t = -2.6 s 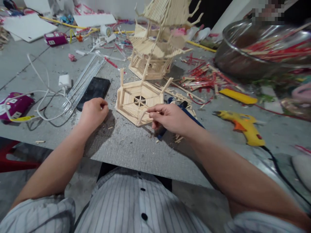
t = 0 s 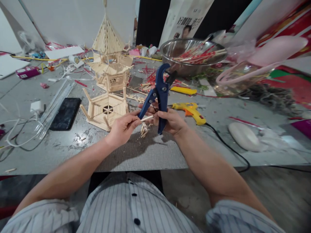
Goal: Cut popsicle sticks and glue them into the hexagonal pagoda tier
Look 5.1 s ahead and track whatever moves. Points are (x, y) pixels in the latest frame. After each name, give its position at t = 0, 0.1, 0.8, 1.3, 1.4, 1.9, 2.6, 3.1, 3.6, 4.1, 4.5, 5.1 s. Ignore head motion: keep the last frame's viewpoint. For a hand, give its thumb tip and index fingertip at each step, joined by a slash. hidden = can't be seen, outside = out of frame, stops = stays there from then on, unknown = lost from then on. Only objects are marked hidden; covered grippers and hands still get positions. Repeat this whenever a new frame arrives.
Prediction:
blue ratchet cutter: (161, 91) (162, 92) (148, 105) (141, 111) (141, 112) (141, 112) (140, 112) (141, 112) (141, 113) (140, 112) (144, 115) (150, 101)
thin wooden stick: (146, 119) (147, 120) (134, 106) (134, 108) (134, 108) (134, 109) (134, 108) (136, 109) (136, 109) (134, 108) (143, 116) (135, 106)
left hand: (139, 121)/(141, 126) (140, 123)/(142, 127) (129, 110)/(130, 115) (128, 113)/(130, 119) (128, 113)/(130, 119) (128, 113)/(128, 119) (131, 113)/(128, 116) (133, 113)/(128, 122) (135, 112)/(127, 123) (133, 111)/(127, 122) (138, 120)/(135, 127) (134, 110)/(134, 117)
right hand: (158, 112)/(150, 112) (160, 112)/(147, 116) (152, 119)/(148, 100) (148, 123)/(143, 107) (148, 123)/(143, 108) (147, 124)/(143, 112) (148, 124)/(145, 114) (147, 124)/(143, 109) (148, 125)/(144, 113) (147, 124)/(143, 113) (150, 125)/(142, 104) (147, 111)/(157, 97)

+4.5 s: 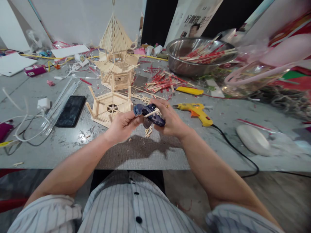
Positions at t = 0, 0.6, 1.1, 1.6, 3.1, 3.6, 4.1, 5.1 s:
blue ratchet cutter: (149, 114) (156, 100) (154, 108) (151, 110) stops
thin wooden stick: (149, 115) (141, 104) (145, 114) (144, 118) (145, 122) (148, 119) (145, 114) (103, 120)
left hand: (144, 118)/(140, 125) (139, 108)/(139, 115) (140, 118)/(140, 124) (140, 121)/(140, 126) (146, 122)/(147, 124) (149, 121)/(147, 122) (140, 120)/(139, 122) (95, 119)/(99, 118)
right hand: (155, 124)/(148, 102) (152, 110)/(163, 96) (150, 111)/(160, 102) (146, 118)/(145, 116) (151, 113)/(147, 109) (142, 130)/(144, 132) (141, 128)/(143, 128) (108, 123)/(106, 122)

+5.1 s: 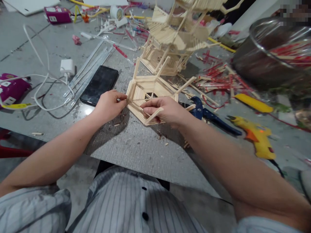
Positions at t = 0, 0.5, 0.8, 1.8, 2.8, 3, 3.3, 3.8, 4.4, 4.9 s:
thin wooden stick: (136, 106) (137, 106) (136, 106) (132, 104) (140, 109) (140, 109) (141, 111) (151, 104) (165, 95) (179, 112)
hexagonal wooden pagoda tier: (151, 98) (151, 98) (151, 98) (151, 98) (151, 98) (151, 98) (151, 98) (155, 98) (162, 101) (161, 99)
left hand: (126, 102)/(129, 102) (126, 101)/(129, 102) (127, 101)/(129, 102) (125, 96)/(125, 95) (139, 112)/(141, 111) (140, 114)/(143, 111) (138, 113)/(140, 111) (145, 120)/(142, 124) (160, 94)/(155, 100) (177, 114)/(173, 117)
right hand: (142, 112)/(141, 110) (142, 112)/(140, 110) (142, 111)/(140, 110) (136, 108)/(135, 107) (142, 110)/(142, 106) (144, 114)/(142, 109) (146, 121)/(144, 110) (162, 123)/(161, 124) (184, 120)/(181, 118) (190, 114)/(188, 112)

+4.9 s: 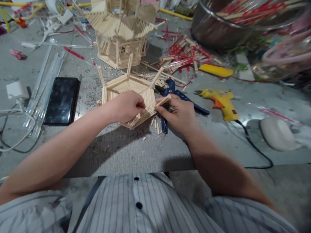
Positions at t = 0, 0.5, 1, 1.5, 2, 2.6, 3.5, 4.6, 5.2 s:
thin wooden stick: (145, 110) (146, 108) (148, 109) (150, 107) (148, 111) (147, 113) (147, 112) (146, 112) (143, 116)
hexagonal wooden pagoda tier: (129, 98) (128, 98) (128, 97) (129, 95) (129, 97) (126, 99) (127, 97) (128, 97) (136, 98)
left hand: (143, 112)/(141, 115) (146, 109)/(144, 112) (147, 112)/(144, 115) (146, 110)/(146, 113) (144, 112)/(146, 115) (141, 114)/(145, 115) (140, 114)/(143, 115) (140, 116)/(145, 119) (137, 118)/(139, 124)
right hand: (157, 107)/(155, 105) (157, 105)/(152, 103) (156, 105)/(151, 104) (155, 105)/(152, 106) (157, 106)/(152, 104) (155, 109)/(152, 106) (155, 110)/(153, 111) (154, 112)/(152, 112) (152, 117)/(149, 120)

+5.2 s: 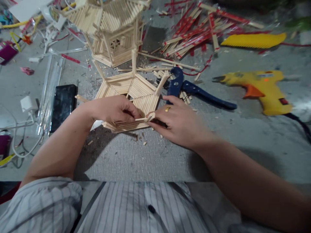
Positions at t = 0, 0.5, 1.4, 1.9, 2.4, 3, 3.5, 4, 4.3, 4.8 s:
hexagonal wooden pagoda tier: (130, 100) (128, 100) (124, 99) (123, 99) (121, 102) (122, 103) stops
left hand: (131, 123)/(135, 128) (130, 125)/(134, 130) (132, 123)/(137, 128) (133, 122)/(135, 126) (134, 122)/(137, 123) (132, 122)/(138, 123) (134, 122)/(140, 123) (134, 123)/(140, 123) stops
right hand: (149, 121)/(148, 122) (149, 123)/(147, 125) (151, 117)/(148, 117) (151, 115)/(149, 115) (151, 115)/(149, 115) (150, 116)/(150, 116) (151, 116)/(150, 116) (151, 117)/(149, 117) (152, 117)/(148, 117) (153, 117)/(151, 114)

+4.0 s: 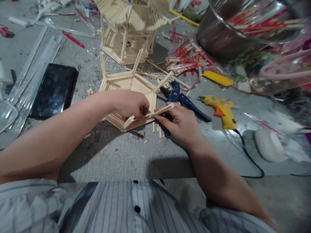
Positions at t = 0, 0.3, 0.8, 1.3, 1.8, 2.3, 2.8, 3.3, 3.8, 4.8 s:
thin wooden stick: (147, 116) (147, 117) (148, 117) (148, 117) (147, 117) (146, 116) (147, 118) (133, 130) (113, 148) (108, 123)
hexagonal wooden pagoda tier: (128, 98) (127, 100) (127, 100) (127, 100) (127, 100) (128, 99) (133, 98) (129, 100) (124, 108) (123, 103)
left hand: (140, 120)/(143, 121) (138, 120)/(144, 120) (139, 120)/(144, 122) (138, 120)/(144, 123) (137, 120)/(143, 122) (139, 119)/(143, 122) (139, 120)/(142, 124) (144, 62)/(148, 52) (118, 142)/(112, 140) (110, 119)/(111, 123)
right hand: (156, 116)/(153, 116) (156, 117)/(152, 116) (157, 117)/(154, 114) (157, 117)/(154, 115) (156, 116)/(153, 115) (157, 116)/(154, 115) (156, 119)/(154, 119) (143, 126)/(142, 125) (133, 140)/(126, 132) (180, 108)/(178, 101)

